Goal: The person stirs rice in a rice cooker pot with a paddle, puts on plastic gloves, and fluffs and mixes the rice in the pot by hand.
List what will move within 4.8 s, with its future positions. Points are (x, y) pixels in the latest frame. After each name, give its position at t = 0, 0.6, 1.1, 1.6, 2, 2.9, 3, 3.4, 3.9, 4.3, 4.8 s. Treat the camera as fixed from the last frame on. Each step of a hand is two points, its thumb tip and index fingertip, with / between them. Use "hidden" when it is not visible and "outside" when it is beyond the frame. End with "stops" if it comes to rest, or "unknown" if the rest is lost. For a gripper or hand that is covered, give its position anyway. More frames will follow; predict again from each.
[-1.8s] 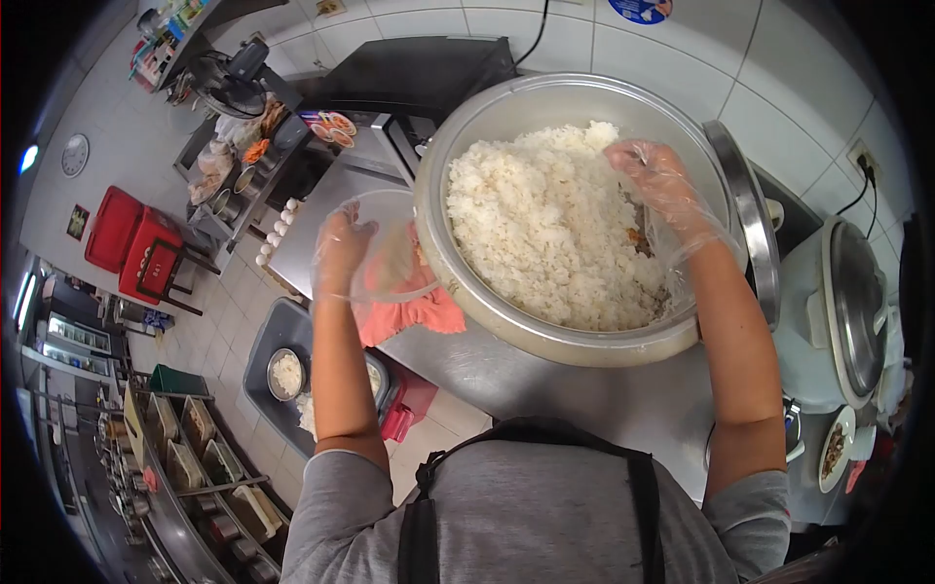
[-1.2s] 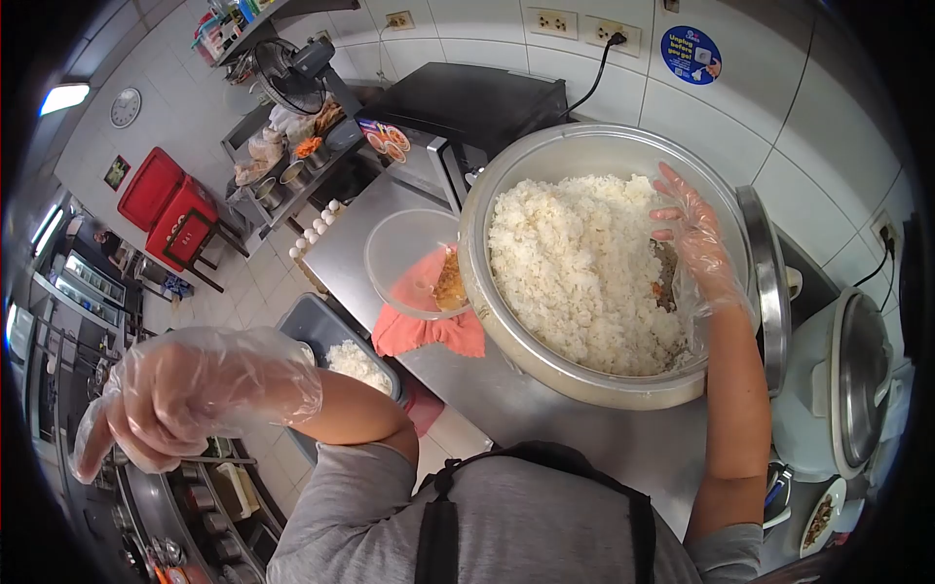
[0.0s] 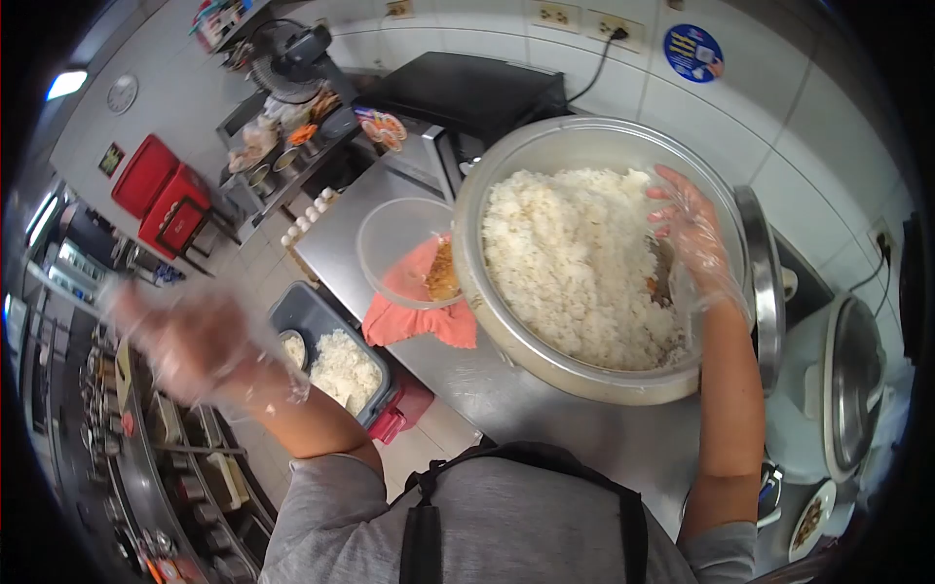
cooked white rice: (573, 267) (593, 275) (601, 243) (590, 298) (586, 299) (591, 299) (589, 301) (584, 296) (581, 294) (606, 292) (587, 293)
small rice clump with browned crust: hidden hidden hidden hidden hidden hidden hidden hidden hidden (613, 247) (591, 227)
left hand: (189, 365)/(210, 251) (591, 230)/(575, 196) (642, 375)/(671, 355) (676, 292)/(676, 278) (638, 310)/(650, 300) (660, 287)/(664, 279) (656, 292)/(659, 284) (647, 289)/(648, 279) (624, 285)/(621, 267) (597, 268)/(600, 255) (577, 207)/(577, 200)
right hand: (672, 213)/(656, 171) (716, 170)/(707, 157) (722, 172)/(712, 160) (730, 179)/(723, 166) (723, 178)/(717, 167) (713, 182)/(706, 168) (713, 183)/(704, 168) (707, 184)/(699, 173) (693, 190)/(684, 181) (674, 199)/(667, 195) (581, 257)/(601, 235)

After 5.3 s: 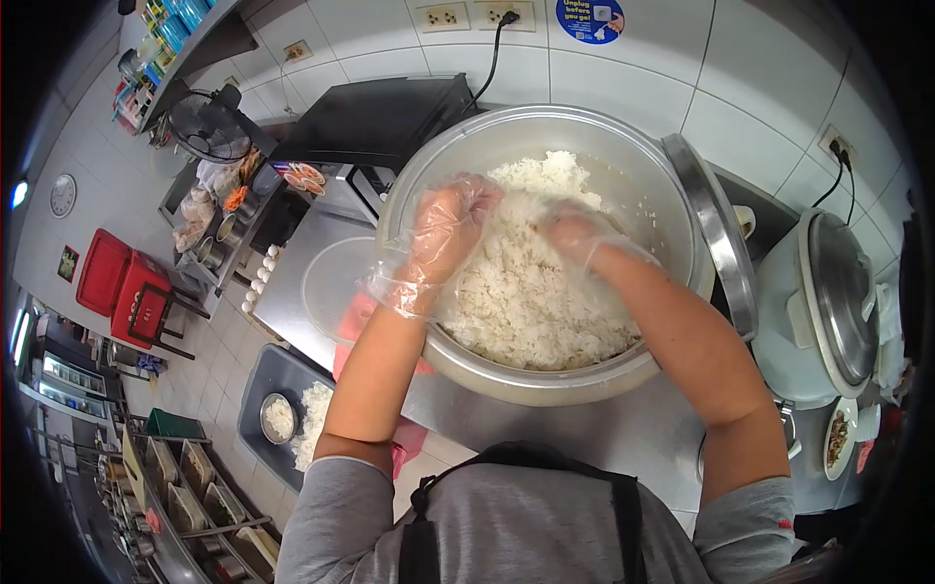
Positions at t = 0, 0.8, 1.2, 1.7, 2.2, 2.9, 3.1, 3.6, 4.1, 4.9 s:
small rice clump with browned crust: (524, 220) (545, 203) (542, 205) (534, 224) (548, 207) (565, 177) (549, 189) (535, 215) (555, 214) (547, 238)
left hand: (489, 207)/(494, 192) (517, 214)/(523, 171) (487, 197)/(484, 168) (486, 186)/(475, 171) (527, 230)/(533, 182) (507, 208)/(512, 177) (521, 201)/(498, 166) (479, 182)/(468, 176) (528, 207)/(523, 177) (490, 187)/(480, 165)
right hand: (545, 224)/(541, 225) (536, 216)/(524, 181) (543, 178)/(522, 171) (528, 175)/(506, 177) (540, 165)/(521, 170) (583, 131)/(538, 134) (560, 138)/(520, 146) (541, 155)/(504, 168) (563, 194)/(568, 192) (535, 244)/(544, 242)

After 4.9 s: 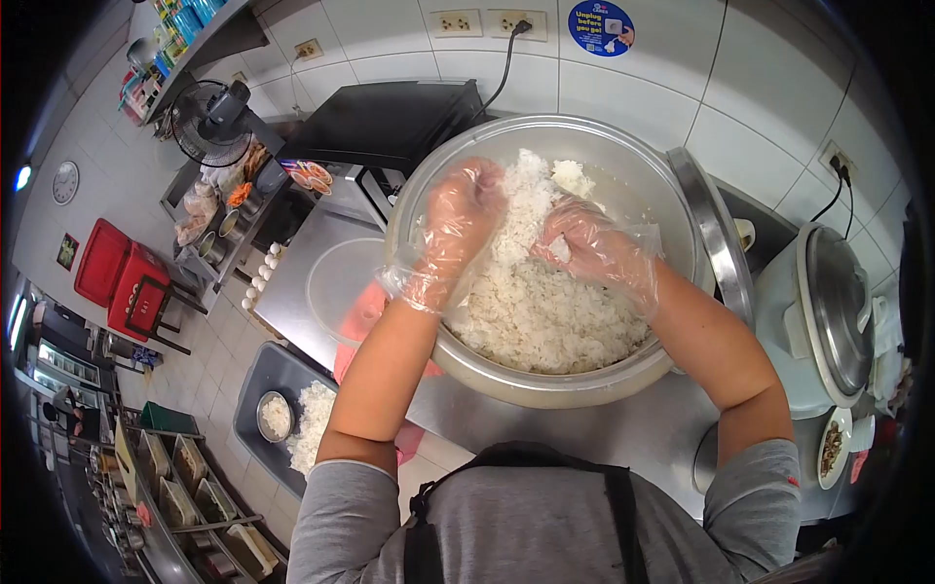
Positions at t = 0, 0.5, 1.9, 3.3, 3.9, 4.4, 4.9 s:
small rice clump with browned crust: (555, 245) (545, 236) (546, 256) (556, 211) (552, 215) (560, 213) (568, 200)
left hand: (502, 194)/(492, 171) (499, 191)/(494, 171) (493, 188)/(496, 181) (532, 210)/(529, 181) (518, 198)/(514, 192) (529, 216)/(532, 188) (510, 227)/(519, 211)
right hand: (543, 251)/(553, 249) (530, 202)/(521, 202) (518, 226)/(519, 202) (558, 165)/(531, 176) (553, 175)/(530, 175) (561, 171)/(542, 171) (576, 155)/(553, 153)

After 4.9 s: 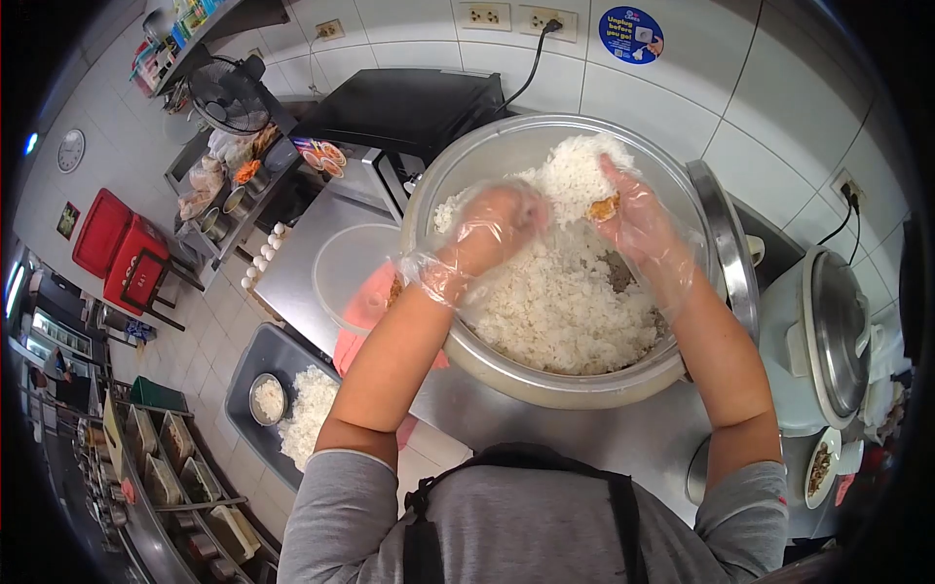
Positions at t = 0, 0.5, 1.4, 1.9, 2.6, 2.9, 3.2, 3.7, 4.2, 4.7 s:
cooked white rice: (555, 285) (542, 286) (553, 281) (550, 291) (564, 286) (582, 284) (573, 280) (564, 280) (564, 292) (562, 291)
small rice clump with browned crust: (595, 201) (570, 228) hidden hidden hidden hidden hidden hidden hidden hidden
left hand: (531, 223)/(542, 208) (534, 194)/(523, 180) (477, 192)/(475, 189) (592, 182)/(587, 178) (600, 253)/(578, 236) (633, 241)/(616, 211) (566, 254)/(563, 247) (538, 160)/(550, 155) (519, 138)/(529, 130) (516, 141)/(530, 134)
right hand: (607, 158)/(583, 154) (561, 185)/(548, 173) (634, 172)/(630, 125) (684, 142)/(670, 112) (677, 145)/(665, 113) (670, 148)/(657, 121) (658, 145)/(645, 119) (587, 176)/(581, 160) (543, 175)/(543, 171) (543, 178)/(543, 172)

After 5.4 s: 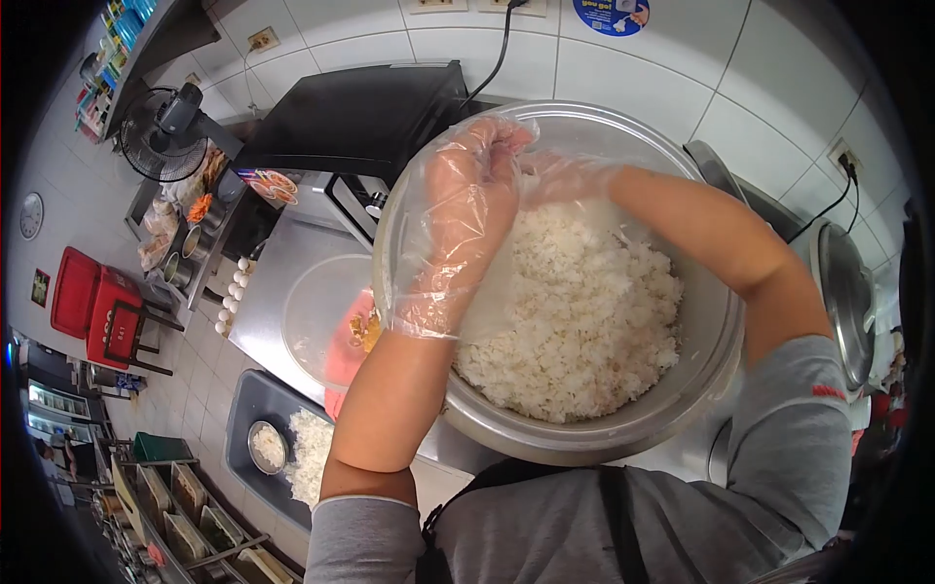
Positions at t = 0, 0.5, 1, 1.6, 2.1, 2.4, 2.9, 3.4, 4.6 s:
cooked white rice: (567, 310) (570, 339) (546, 329) (549, 350) stops
large golden rice crust slab: hidden (603, 241) (605, 310) (563, 330) (576, 296) (605, 319) (599, 322) (599, 326) (594, 313)
left hand: (499, 149)/(518, 137) (558, 256)/(553, 249) (520, 172)/(535, 170) (535, 189)/(544, 187) (548, 318)/(553, 292) (556, 330)/(554, 297) (558, 338)/(573, 302) (567, 318)/(596, 304) (540, 332)/(537, 317)
right hand: (527, 203)/(514, 170) (630, 301)/(614, 255) (543, 260)/(550, 267) (563, 365)/(553, 281) (578, 335)/(569, 291) (610, 288)/(583, 269) (585, 296)/(578, 282) (583, 297)/(579, 284) (594, 259)/(580, 253)

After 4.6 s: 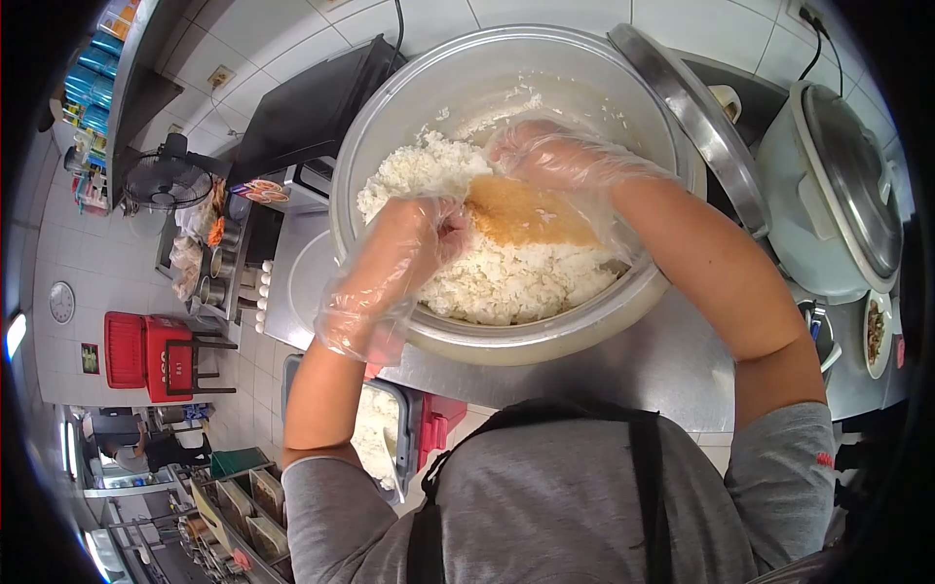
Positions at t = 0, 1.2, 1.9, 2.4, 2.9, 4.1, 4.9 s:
large golden rice crust slab: (529, 215) (461, 214) (512, 224) stops
left hand: (461, 240)/(453, 227) (307, 284)/(301, 273) (472, 183)/(475, 179) (472, 178)/(473, 175) (468, 177)/(472, 174) (472, 169)/(476, 170) (471, 171)/(474, 154)
right hand: (506, 162)/(498, 162) (488, 238)/(470, 212) (501, 193)/(494, 184) (492, 192)/(491, 183) (500, 185)/(496, 175) (522, 195)/(517, 172) (512, 121)/(503, 122)

